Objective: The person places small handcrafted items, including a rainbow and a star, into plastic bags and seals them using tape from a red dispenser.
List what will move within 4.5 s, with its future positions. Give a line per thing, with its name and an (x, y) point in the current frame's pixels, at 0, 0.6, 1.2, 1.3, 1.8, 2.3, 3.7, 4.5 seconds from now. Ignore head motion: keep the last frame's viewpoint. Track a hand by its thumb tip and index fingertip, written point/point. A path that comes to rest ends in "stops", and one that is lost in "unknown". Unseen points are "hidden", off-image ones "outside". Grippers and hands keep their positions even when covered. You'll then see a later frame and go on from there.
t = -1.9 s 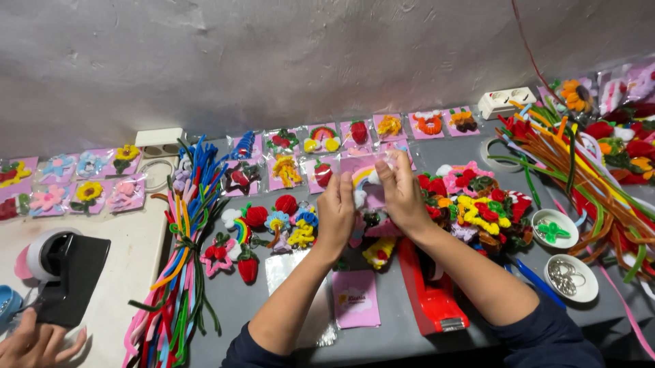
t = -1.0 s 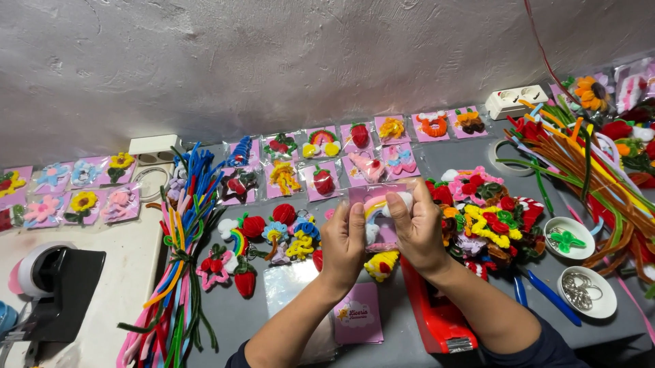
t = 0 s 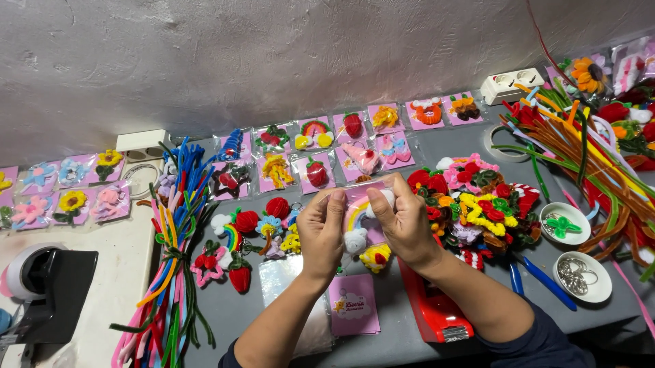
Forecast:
bagged pastel rainbow keychain on pink card: (365, 216) (368, 210) (362, 209) (363, 209) (367, 207) (447, 93) (440, 141) (437, 145)
left hand: (334, 193)/(352, 200) (336, 192)/(357, 179) (326, 190)/(331, 179) (329, 191)/(331, 181) (326, 196)/(333, 182) (283, 186)/(297, 168) (234, 183)/(248, 166) (226, 198)/(243, 178)
right hand: (376, 193)/(375, 198) (392, 172)/(379, 177) (382, 177)/(380, 175) (380, 175)/(378, 174) (391, 170)/(391, 169) (475, 66)/(476, 68) (440, 156)/(447, 121) (453, 162)/(457, 132)

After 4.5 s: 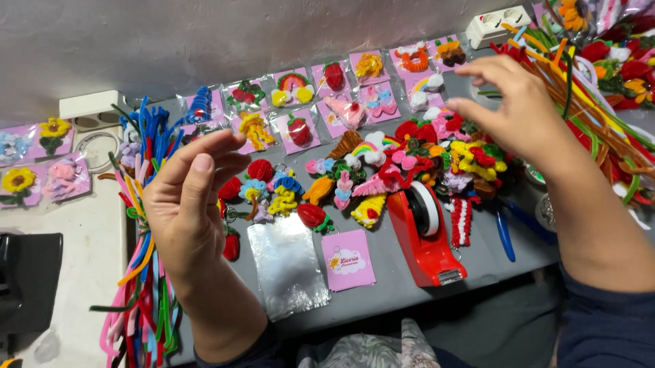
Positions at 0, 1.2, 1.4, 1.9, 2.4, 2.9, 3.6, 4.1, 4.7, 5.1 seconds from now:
clear plastic bag: (289, 266) (289, 266) (289, 266) (289, 270) (305, 248) (323, 210) (319, 213) (326, 214) (332, 225) (316, 216)
pink logo backing card: (347, 260) (347, 260) (347, 260) (350, 262) (398, 228) (373, 112) (331, 192) (330, 193) (332, 222) (317, 213)
left hand: (206, 158)/(223, 134) (268, 259)/(253, 263) (262, 257)/(254, 261) (256, 259)/(264, 265) (287, 253)/(288, 257) (319, 188)/(319, 187) (305, 178)/(311, 181) (324, 204)/(325, 201) (325, 207)/(330, 205) (307, 193)/(315, 189)
right hand: (451, 107)/(455, 74) (352, 278)/(363, 233) (353, 277)/(361, 234) (362, 255)/(358, 239) (445, 227)/(448, 212) (413, 105)/(416, 93) (348, 178)/(342, 161) (346, 172)/(343, 171) (340, 185)/(340, 187) (369, 143)/(359, 137)

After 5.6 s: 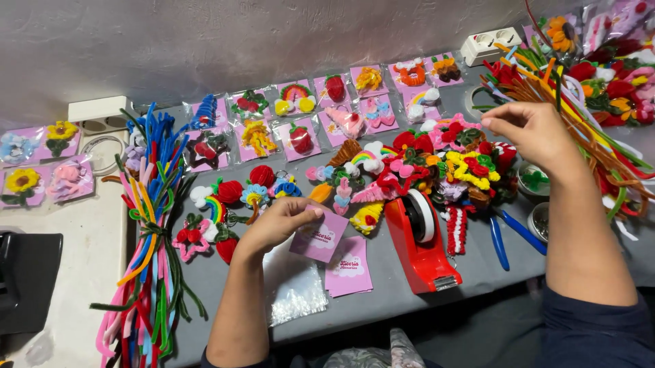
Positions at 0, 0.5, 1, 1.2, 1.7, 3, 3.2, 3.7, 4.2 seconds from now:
clear plastic bag: (317, 235) (319, 234) (316, 231) (316, 231) (316, 229) (317, 229) (319, 226) (321, 228) (335, 240)
pink logo backing card: (319, 233) (321, 232) (317, 229) (317, 229) (317, 227) (318, 227) (320, 224) (323, 230) (336, 245)
yellow pipe-cleaner star with red cherries: (471, 169) (471, 169) (472, 174) (473, 175) (472, 175) (462, 164) (462, 153) (442, 164) (388, 208)
left hand: (323, 211)/(330, 219) (324, 210)/(332, 215) (320, 207)/(327, 214) (319, 207)/(328, 212) (320, 206)/(327, 212) (321, 206)/(329, 211) (320, 203)/(328, 208) (325, 210)/(318, 196) (368, 212)/(370, 193)
right hand: (483, 122)/(479, 120) (474, 156)/(469, 155) (476, 160)/(474, 163) (483, 161)/(483, 162) (479, 161)/(476, 154) (478, 159)/(475, 153) (482, 148)/(477, 139) (450, 146)/(438, 141) (380, 189)/(370, 191)

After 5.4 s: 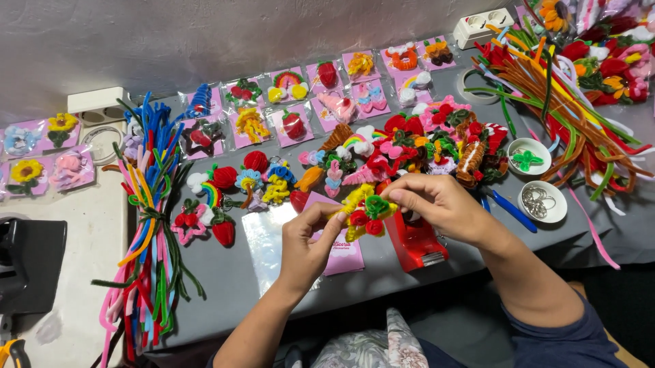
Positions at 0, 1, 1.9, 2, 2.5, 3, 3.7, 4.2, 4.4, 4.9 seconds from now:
clear plastic bag: (325, 220) (323, 211) (322, 208) (322, 208) (324, 215) (315, 218) (325, 225) (323, 225) (318, 231) (313, 221)
pink logo backing card: (325, 220) (322, 221) (322, 216) (321, 216) (323, 224) (314, 227) (325, 234) (323, 234) (317, 239) (310, 232)
yellow pipe-cleaner star with red cherries: (366, 212) (391, 168) (348, 149) (348, 153) (355, 146) (382, 119) (339, 150) (345, 180) (347, 190) (338, 196)
left hand: (343, 215)/(347, 211) (316, 170)/(319, 150) (315, 172)/(323, 172) (314, 173)/(320, 170) (321, 185)/(324, 183) (300, 185)/(303, 182) (313, 187)/(317, 186) (319, 187)/(323, 184) stops
right hand: (396, 193)/(383, 203) (409, 149)/(404, 139) (369, 130)/(365, 122) (366, 138)/(361, 131) (372, 129)/(366, 120) (404, 104)/(403, 96) (356, 130)/(352, 122) (350, 154)/(343, 152) (344, 165)/(336, 164) (334, 172)/(328, 170)

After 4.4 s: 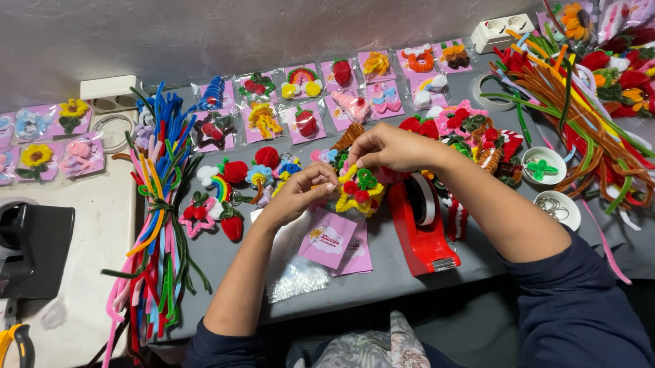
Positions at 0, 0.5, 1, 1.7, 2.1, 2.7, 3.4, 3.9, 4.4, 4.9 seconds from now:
clear plastic bag: (330, 230) (324, 220) (329, 217) (354, 215) (357, 222) (357, 232) (358, 213) (366, 211) (366, 214) (373, 212)
pink logo backing card: (327, 238) (321, 230) (324, 228) (353, 219) (356, 224) (357, 231) (358, 215) (366, 216) (366, 218) (373, 216)
yellow pipe-cleaner star with red cherries: (359, 190) (350, 195) (344, 198) (357, 200) (360, 209) (357, 228) (358, 211) (367, 212) (368, 214) (374, 212)
left hand: (334, 187)/(339, 184) (335, 185)/(339, 181) (327, 179)/(329, 178) (342, 215)/(347, 207) (345, 217)/(353, 211) (344, 219)/(354, 215) (351, 226)/(358, 200) (348, 209)/(350, 193) (336, 201)/(343, 195) (337, 205)/(330, 199)
right hand: (358, 164)/(350, 163) (348, 172)/(341, 169) (343, 181)/(337, 176) (364, 182)/(358, 175) (362, 185)/(357, 178) (377, 211)/(370, 208) (392, 208)/(379, 185) (392, 198)/(381, 194) (402, 197)/(415, 190) (406, 197)/(405, 188)

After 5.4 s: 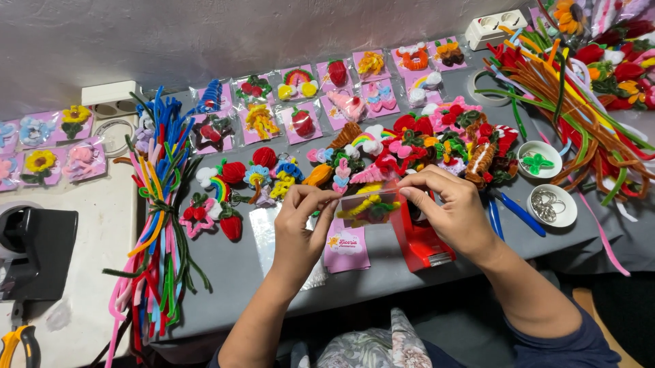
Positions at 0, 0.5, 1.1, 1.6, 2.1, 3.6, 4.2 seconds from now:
clear plastic bag: (368, 205) (372, 217) (372, 218) (373, 221) (378, 211) (367, 212) (371, 216)
pink logo backing card: (368, 208) (372, 216) (372, 217) (371, 221) (376, 212) (365, 212) (369, 217)
yellow pipe-cleaner star with red cherries: (370, 205) (372, 216) (373, 217) (375, 221) hidden hidden hidden
strip of clear tape: hidden hidden hidden hidden hidden (441, 240) (447, 259)
left hand: (334, 201)/(340, 194) (340, 196)/(342, 181) (348, 208)/(348, 197) (363, 211)/(368, 197) (362, 204)/(362, 191) (347, 208)/(351, 197) (351, 212)/(354, 200)
right hand: (404, 188)/(397, 186) (402, 181)/(395, 182) (411, 163)/(396, 166) (380, 205)/(370, 205) (383, 200)/(379, 203) (446, 247)/(445, 251) (454, 265)/(452, 270)

